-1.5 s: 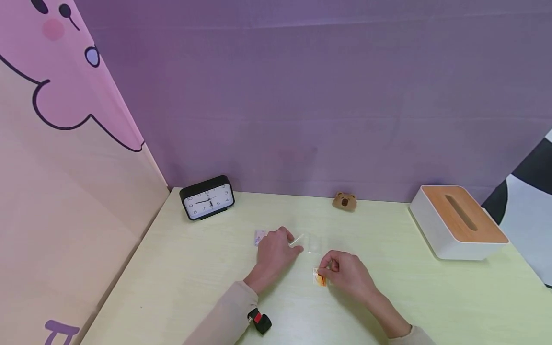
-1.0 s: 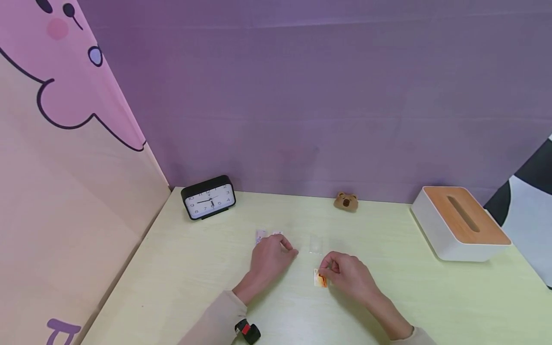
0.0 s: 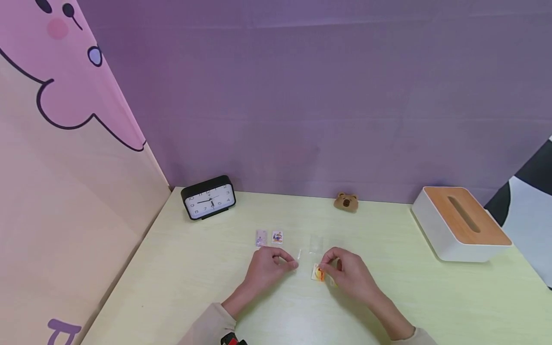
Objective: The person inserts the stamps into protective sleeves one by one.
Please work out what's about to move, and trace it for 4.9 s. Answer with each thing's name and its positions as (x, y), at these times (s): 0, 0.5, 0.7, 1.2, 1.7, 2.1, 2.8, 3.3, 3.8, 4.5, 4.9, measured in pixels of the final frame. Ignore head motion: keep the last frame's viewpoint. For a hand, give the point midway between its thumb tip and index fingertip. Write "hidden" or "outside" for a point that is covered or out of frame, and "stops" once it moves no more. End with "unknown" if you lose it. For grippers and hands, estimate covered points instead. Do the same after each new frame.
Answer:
orange and yellow stamp: (318, 273) (319, 269) (319, 266) (313, 253) (305, 247) (305, 248) (306, 249) (305, 252) (302, 257) stops
right hand: (330, 263) (329, 254) (329, 254) (325, 244) (317, 239) (317, 241) (317, 242) (317, 245) (312, 249) stops

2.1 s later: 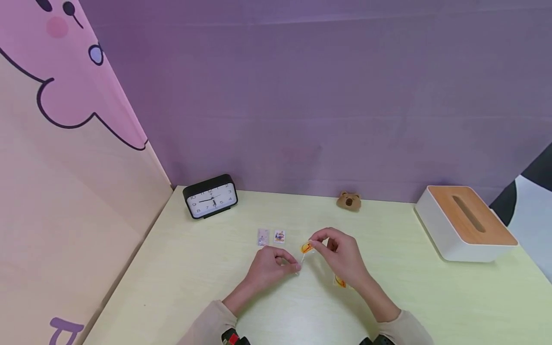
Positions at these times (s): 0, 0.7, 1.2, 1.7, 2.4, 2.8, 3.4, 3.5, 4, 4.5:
orange and yellow stamp: (307, 247) (308, 248) (307, 252) (305, 256) (303, 254) (302, 256) (301, 257) (301, 258) (301, 262) (300, 257)
right hand: (319, 240) (320, 242) (320, 245) (315, 249) (317, 248) (317, 249) (317, 250) (317, 250) (315, 255) (317, 250)

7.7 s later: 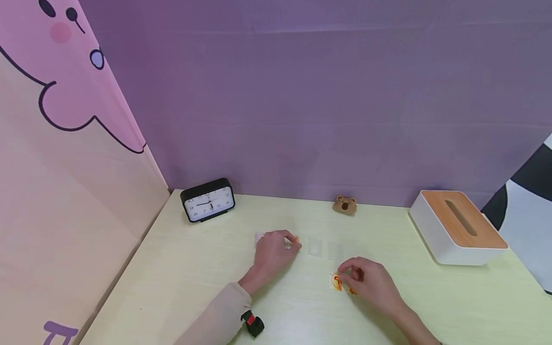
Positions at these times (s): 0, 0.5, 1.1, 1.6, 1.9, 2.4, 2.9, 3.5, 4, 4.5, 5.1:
orange and yellow stamp: (336, 282) (336, 283) (336, 283) (335, 284) (334, 281) (332, 274) (331, 263) (319, 256) (316, 259) stops
clear plastic stamp sleeve: (316, 247) (316, 247) (314, 247) (315, 259) (311, 254) (312, 266) (311, 267) (310, 267) (309, 268) stops
left hand: (308, 241) (318, 243) (323, 247) (321, 256) (318, 258) (317, 264) stops
right hand: (347, 271) (345, 275) (346, 275) (345, 275) (342, 270) (344, 267) (342, 257) (331, 250) (329, 254) stops

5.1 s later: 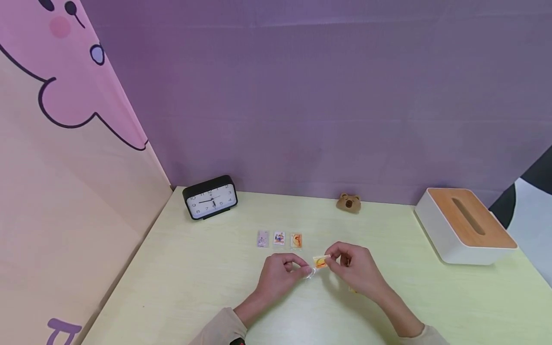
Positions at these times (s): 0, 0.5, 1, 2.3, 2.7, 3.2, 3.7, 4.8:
orange and yellow stamp: (321, 262) (321, 263) (322, 266) (323, 270) (321, 268) (322, 273) (320, 265) (315, 266)

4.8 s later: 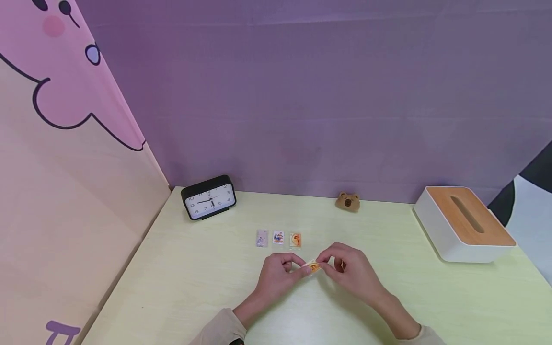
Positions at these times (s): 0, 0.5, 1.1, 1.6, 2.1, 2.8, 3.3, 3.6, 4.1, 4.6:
orange and yellow stamp: (314, 265) (313, 266) (312, 266) (317, 269) (321, 257) (317, 244) (315, 243) (316, 241) hidden hidden
clear plastic stamp sleeve: (311, 266) (312, 267) (311, 267) (316, 269) (320, 258) (317, 246) (315, 244) (316, 242) hidden hidden
left hand: (319, 266) (318, 265) (319, 266) (320, 266) (324, 257) (319, 243) (318, 239) (328, 243) (344, 245) (344, 248)
right hand: (327, 261) (328, 258) (328, 261) (334, 262) (347, 260) (357, 266) (358, 268) (360, 273) (364, 276) (366, 278)

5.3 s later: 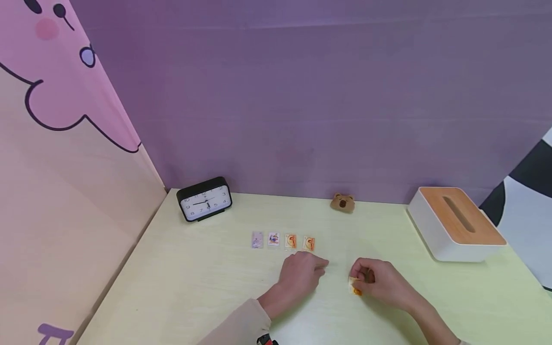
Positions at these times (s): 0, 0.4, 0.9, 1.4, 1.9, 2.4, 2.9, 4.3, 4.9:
orange and yellow stamp: (355, 287) (353, 283) (348, 281) (345, 281) (334, 274) (322, 262) (317, 261) (316, 265) (315, 274)
clear plastic stamp sleeve: (330, 265) (311, 276) (312, 275) (309, 275) stops
left hand: (334, 263) (318, 270) (315, 272) stops
right hand: (359, 278) (356, 275) (356, 270) (353, 270) (346, 266) (336, 257) (332, 255) (331, 261) (329, 269)

